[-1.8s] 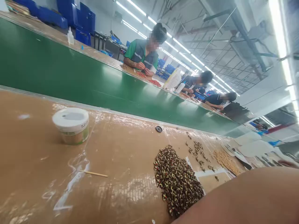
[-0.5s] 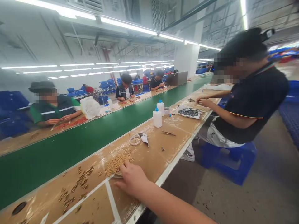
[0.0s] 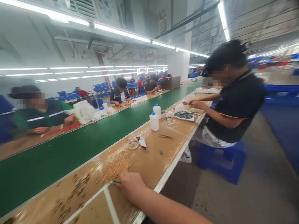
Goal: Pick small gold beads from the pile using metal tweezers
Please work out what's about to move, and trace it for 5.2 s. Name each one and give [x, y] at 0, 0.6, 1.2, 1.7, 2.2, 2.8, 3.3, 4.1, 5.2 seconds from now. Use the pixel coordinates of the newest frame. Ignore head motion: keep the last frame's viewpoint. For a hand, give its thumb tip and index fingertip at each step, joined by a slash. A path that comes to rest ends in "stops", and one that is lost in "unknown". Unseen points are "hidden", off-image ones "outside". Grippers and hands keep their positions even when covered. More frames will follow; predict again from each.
metal tweezers: [116, 182] outside outside [108, 196] outside outside outside outside [99, 215]
right hand: [119, 186]/[123, 180] outside outside [84, 215]/[94, 212] outside outside outside outside outside

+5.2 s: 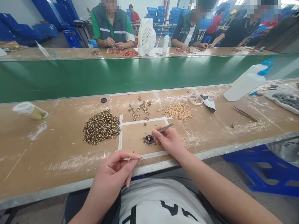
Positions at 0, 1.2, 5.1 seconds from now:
metal tweezers: [162, 129] [164, 144] [275, 193]
left hand: [137, 157]/[136, 161] [145, 163]/[135, 156] unknown
right hand: [153, 129]/[154, 135] [154, 142]/[155, 152] [286, 193]/[275, 190]

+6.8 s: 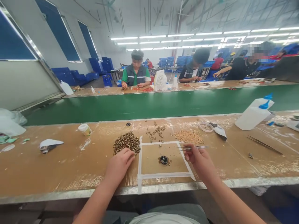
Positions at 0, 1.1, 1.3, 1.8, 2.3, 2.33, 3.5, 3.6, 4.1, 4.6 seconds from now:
metal tweezers: [192, 148] [177, 136] [177, 137] [177, 137] [178, 135] [177, 136] [175, 137] [177, 135] [177, 131] [177, 131]
left hand: [132, 155]/[135, 156] [147, 138]/[148, 138] [153, 125]/[152, 125] [159, 130]/[158, 130] [159, 130]/[160, 133] [159, 130]/[160, 133] [163, 133]/[163, 138] [165, 133]/[164, 139] [167, 133]/[165, 139] [168, 132]/[163, 140]
right hand: [191, 143]/[184, 146] [172, 136]/[172, 138] [172, 137]/[172, 140] [172, 137]/[172, 140] [172, 134]/[174, 139] [172, 135]/[173, 141] [170, 136]/[171, 142] [173, 133]/[172, 140] [175, 130]/[172, 133] [174, 129]/[170, 133]

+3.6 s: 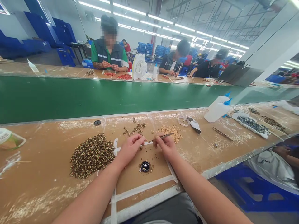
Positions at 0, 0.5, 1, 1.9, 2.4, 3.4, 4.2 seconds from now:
metal tweezers: [161, 138] [161, 134] [160, 134] [160, 142] [162, 137] [159, 138] [153, 149]
left hand: [146, 137]/[145, 143] [150, 138]/[146, 144] [150, 136]/[144, 145] [149, 136]/[146, 141] [149, 136]/[146, 142] [148, 135]/[148, 138] [144, 135]/[147, 134]
right hand: [156, 137]/[155, 143] [159, 133]/[154, 135] [158, 132]/[153, 136] [154, 141]/[151, 141] [156, 137]/[152, 140] [158, 136]/[155, 141] [146, 155]/[150, 161]

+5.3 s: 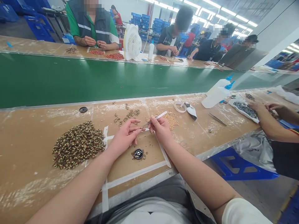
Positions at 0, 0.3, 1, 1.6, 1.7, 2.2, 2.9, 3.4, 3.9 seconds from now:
metal tweezers: [155, 120] [156, 118] [157, 117] [157, 117] [157, 117] [157, 118] [154, 120] [152, 121] [162, 132]
left hand: [143, 129]/[140, 124] [142, 130]/[141, 128] [140, 127]/[139, 122] [142, 128]/[138, 128] [142, 128]/[139, 128] [141, 128]/[139, 129] [140, 128]/[139, 128] [138, 127]/[140, 125] [132, 121]/[128, 115]
right hand: [151, 116]/[149, 122] [154, 114]/[150, 121] [155, 114]/[152, 120] [155, 114]/[151, 120] [155, 114]/[151, 120] [155, 114]/[152, 120] [152, 117]/[149, 123] [152, 116]/[149, 122] [155, 130]/[153, 129]

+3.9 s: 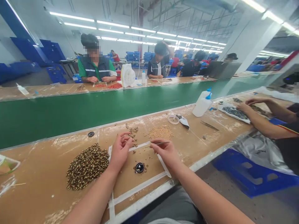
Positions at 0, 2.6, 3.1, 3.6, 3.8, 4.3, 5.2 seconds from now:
metal tweezers: [158, 144] hidden hidden hidden [155, 159] [153, 150] [147, 136]
left hand: [132, 138]/[129, 133] [60, 201]/[60, 195] [55, 201]/[49, 196] [62, 197]/[53, 192] [82, 171]/[74, 166] [128, 139]/[127, 135] [131, 138]/[133, 142]

